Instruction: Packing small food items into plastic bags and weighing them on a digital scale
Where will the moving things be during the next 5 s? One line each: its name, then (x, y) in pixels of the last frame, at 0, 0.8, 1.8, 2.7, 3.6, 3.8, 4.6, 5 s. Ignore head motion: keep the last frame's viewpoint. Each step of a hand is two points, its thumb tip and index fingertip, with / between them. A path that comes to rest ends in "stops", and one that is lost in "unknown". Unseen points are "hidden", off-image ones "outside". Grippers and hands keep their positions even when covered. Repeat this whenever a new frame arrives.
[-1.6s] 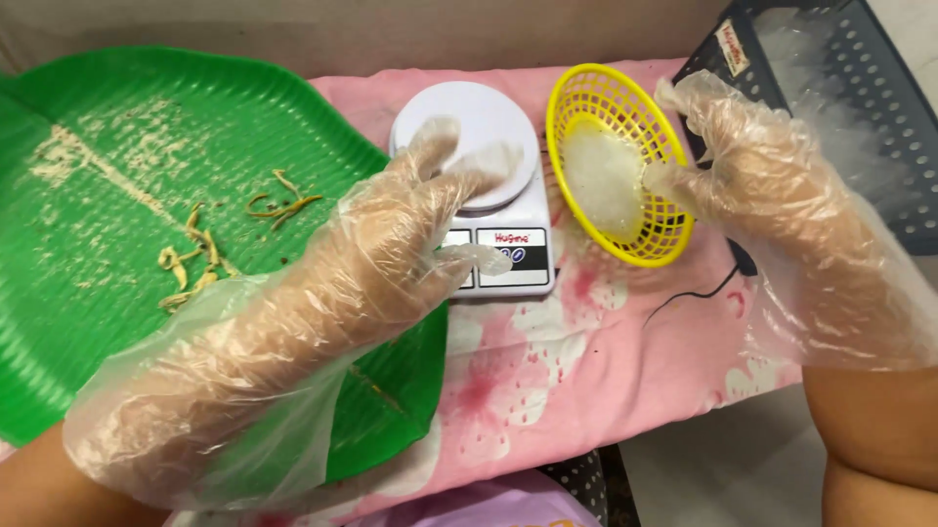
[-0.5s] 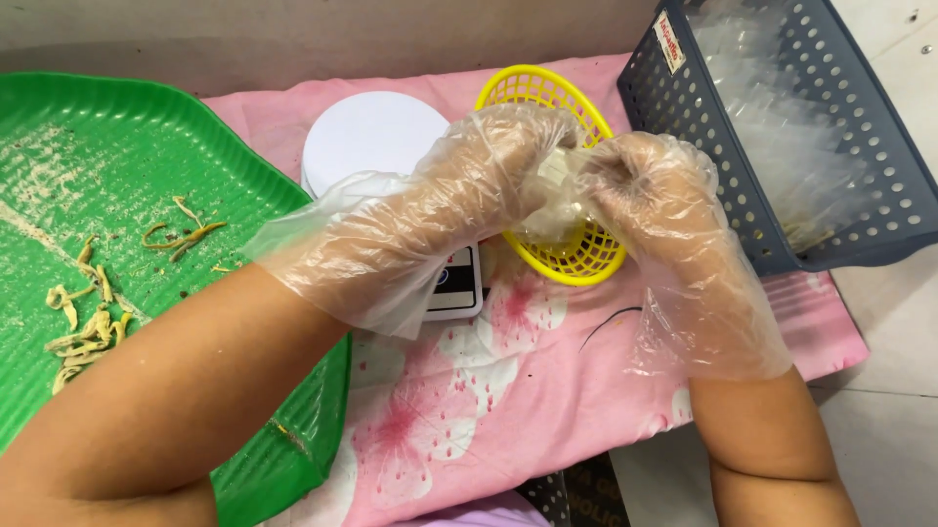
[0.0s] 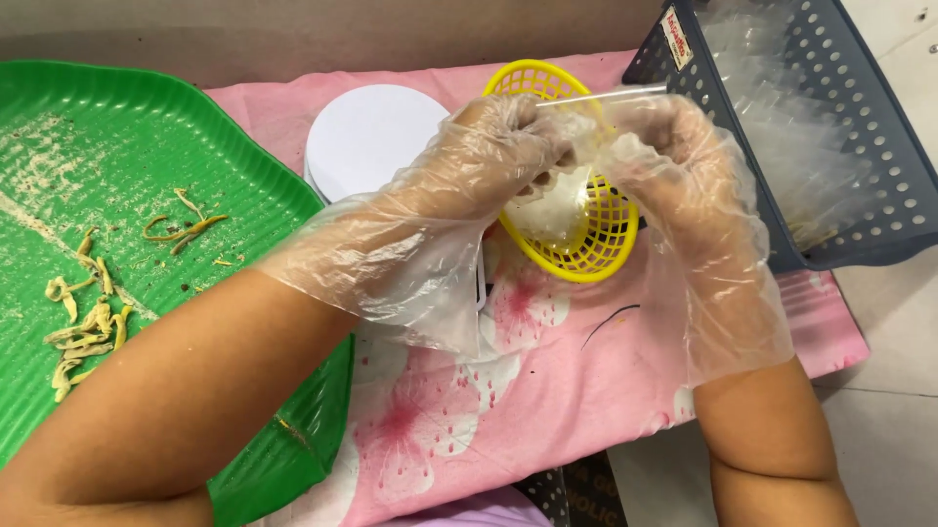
small clear plastic bag: (594, 132) (595, 162) (566, 135) (578, 176) (568, 169) (553, 178) (174, 237) (98, 189)
left hand: (565, 135)/(564, 157) (524, 168)/(640, 171) (519, 118)/(534, 52) (571, 182)/(563, 141) (545, 143)/(532, 163) (544, 156)/(531, 169) (167, 216)/(146, 228) (41, 211)/(55, 223)
right hand: (607, 151)/(616, 121) (602, 177)/(619, 214) (606, 142)/(606, 132) (613, 159)/(598, 188) (575, 193)/(586, 182) (579, 176)/(582, 195) (181, 213)/(260, 282) (192, 225)/(207, 206)

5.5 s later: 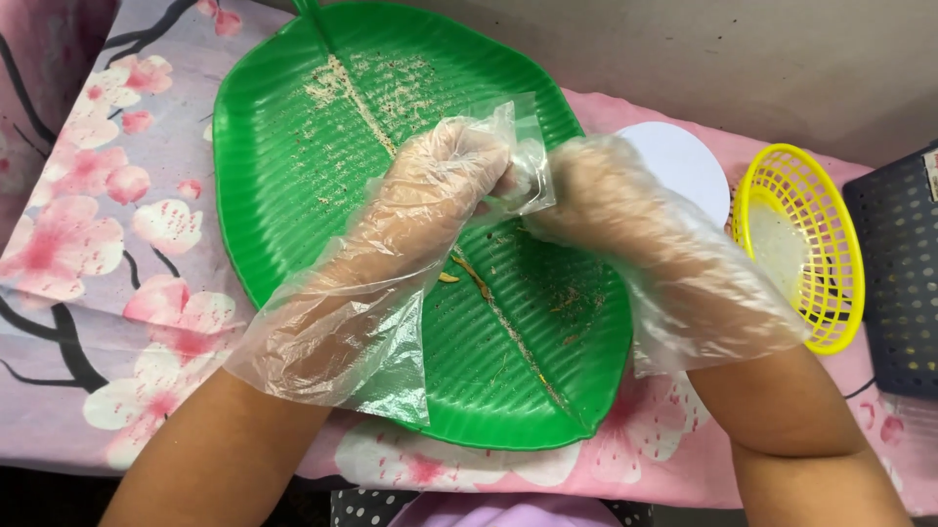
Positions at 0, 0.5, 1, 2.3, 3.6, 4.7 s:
small clear plastic bag: (522, 158) (528, 170) (534, 167) (510, 156) (497, 148) (531, 162)
long curved yellow-green food strip: hidden (607, 65) (604, 83) (541, 151) (538, 162) (524, 151)
left hand: (514, 160)/(510, 167) (513, 170)/(515, 166) (518, 163)/(516, 167) (483, 135)/(501, 129) (475, 134)/(493, 128) (499, 149)/(517, 143)
right hand: (525, 199)/(541, 194) (605, 109)/(595, 125) (596, 116)/(609, 103) (560, 156)/(552, 153) (556, 147)/(547, 151) (556, 154)/(574, 141)

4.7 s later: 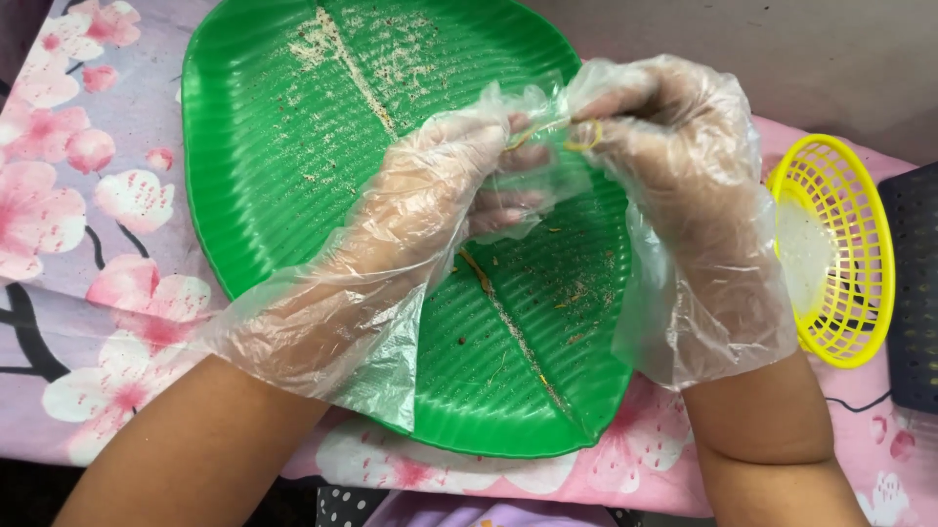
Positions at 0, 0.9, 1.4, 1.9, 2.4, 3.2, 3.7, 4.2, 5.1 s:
small clear plastic bag: (542, 146) (523, 129) (531, 115) (553, 160) (543, 131) (493, 98) (493, 75) (516, 99) (557, 145)
long curved yellow-green food strip: (535, 135) (508, 156) (519, 154) (511, 184) (537, 179) (489, 163) (481, 137) (504, 161) (521, 195)
short pale green food strip: hidden hidden hidden hidden hidden hidden hidden (627, 87) (680, 58)
left hand: (506, 131)/(527, 122) (484, 105)/(502, 83) (475, 98)/(514, 94) (541, 143)/(538, 151) (500, 109)/(541, 132) (486, 110)/(467, 94) (448, 75)/(450, 63) (479, 102)/(491, 91) (516, 132)/(538, 134)
right hand: (572, 139)/(593, 125) (559, 185)/(534, 153) (588, 138)/(574, 132) (585, 241)/(532, 193) (606, 192)/(601, 162) (606, 106)/(576, 76) (547, 168)/(524, 137) (618, 122)/(640, 100) (684, 81)/(704, 64)

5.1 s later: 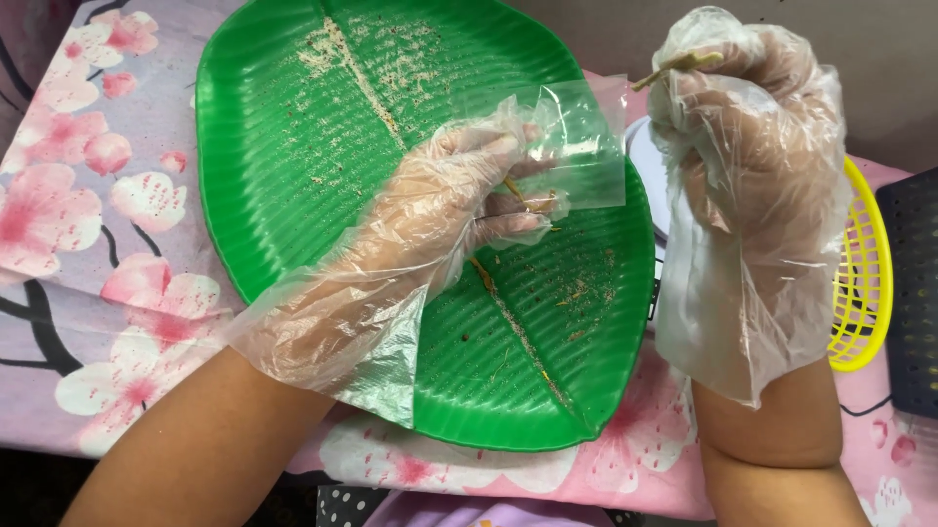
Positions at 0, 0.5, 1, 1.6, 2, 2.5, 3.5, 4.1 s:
small clear plastic bag: (557, 149) (560, 141) (560, 141) (548, 148) (564, 152) (536, 116) (549, 92) (561, 88)
long curved yellow-green food strip: (522, 198) (527, 192) (525, 192) (522, 193) (524, 195) (525, 177) (519, 153) (514, 150)
short pale green food strip: (674, 66) (660, 63) (643, 89) (591, 118) (593, 128) (556, 94) (536, 147) (532, 155)
left hand: (517, 136)/(539, 139) (518, 130)/(538, 121) (509, 134)/(538, 141) (514, 146)/(538, 141) (517, 130)/(548, 123) (517, 138)/(507, 85) (476, 98)/(526, 101) (488, 80)/(527, 92)
right hand: (679, 87)/(697, 71) (666, 86)/(687, 65) (636, 115)/(632, 91) (611, 126)/(608, 106) (619, 109)/(611, 124) (590, 158)/(587, 113) (576, 158)/(561, 107) (582, 149)/(558, 140)

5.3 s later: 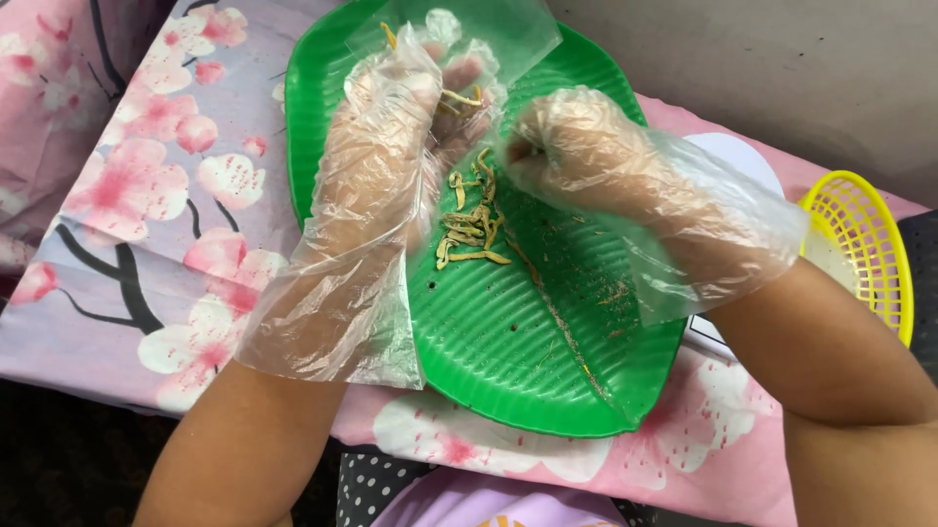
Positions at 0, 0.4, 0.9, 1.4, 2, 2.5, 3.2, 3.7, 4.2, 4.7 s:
small clear plastic bag: (472, 44) (472, 40) (552, 100) (581, 157) (591, 184) (598, 179) (615, 176) (583, 162) (574, 142) (578, 135)
long curved yellow-green food strip: (457, 107) (445, 106) (511, 163) hidden hidden hidden hidden hidden hidden hidden
short pale green food strip: (463, 98) (455, 96) (518, 157) (558, 208) (577, 222) (601, 219) (628, 220) hidden hidden hidden
short yellow food strip: hidden hidden (644, 106) (604, 173) (572, 181) (585, 178) hidden hidden hidden hidden
left hand: (425, 67)/(434, 55) (399, 55)/(424, 32) (478, 122)/(493, 109) (531, 161)/(549, 151) (544, 181)/(579, 174) (578, 243)/(565, 206) (600, 236)/(571, 204) (577, 204)/(538, 191) (567, 203)/(536, 172) (558, 202)/(536, 172)
right hand: (533, 168)/(526, 177) (471, 150)/(437, 119) (646, 130)/(665, 121) (633, 166)/(649, 156) (629, 226)/(605, 200) (657, 204)/(640, 201) (631, 186)/(667, 155) (599, 216)/(609, 172) (624, 243)/(607, 225) (609, 221)/(601, 222)

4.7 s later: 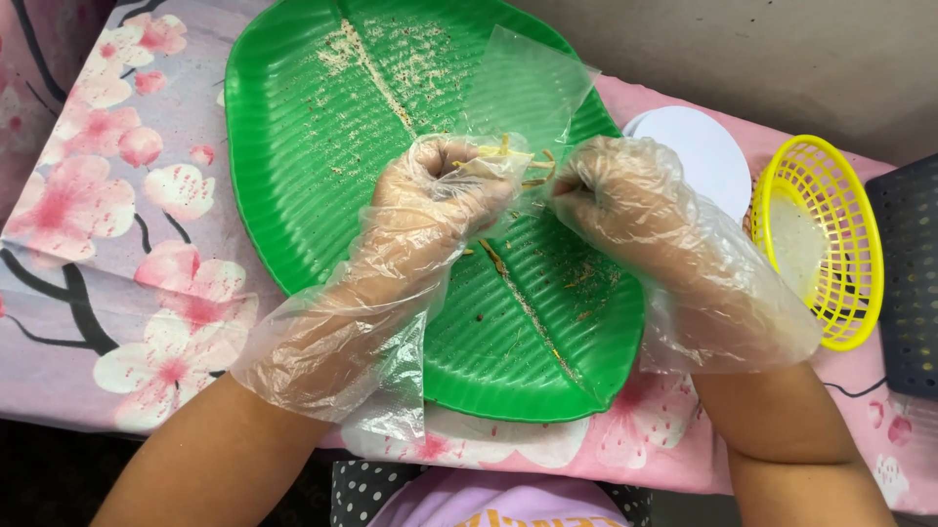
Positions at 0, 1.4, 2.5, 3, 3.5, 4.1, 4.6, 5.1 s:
small clear plastic bag: (525, 117) (567, 214) (577, 207) (585, 307) (582, 291) (595, 286) (587, 273) (578, 267)
left hand: (510, 186)/(488, 158) (546, 240)/(545, 207) (566, 257)/(546, 231) (577, 348)/(565, 315) (568, 321)/(561, 290) (578, 317)/(566, 282) (567, 307)/(557, 272) (576, 308)/(559, 282)
right hand: (570, 202)/(564, 205) (561, 146)/(552, 161) (644, 197)/(652, 151) (596, 265)/(610, 274) (620, 291)/(620, 294) (577, 314)/(578, 308) (567, 301)/(582, 314) (591, 313)/(623, 321)

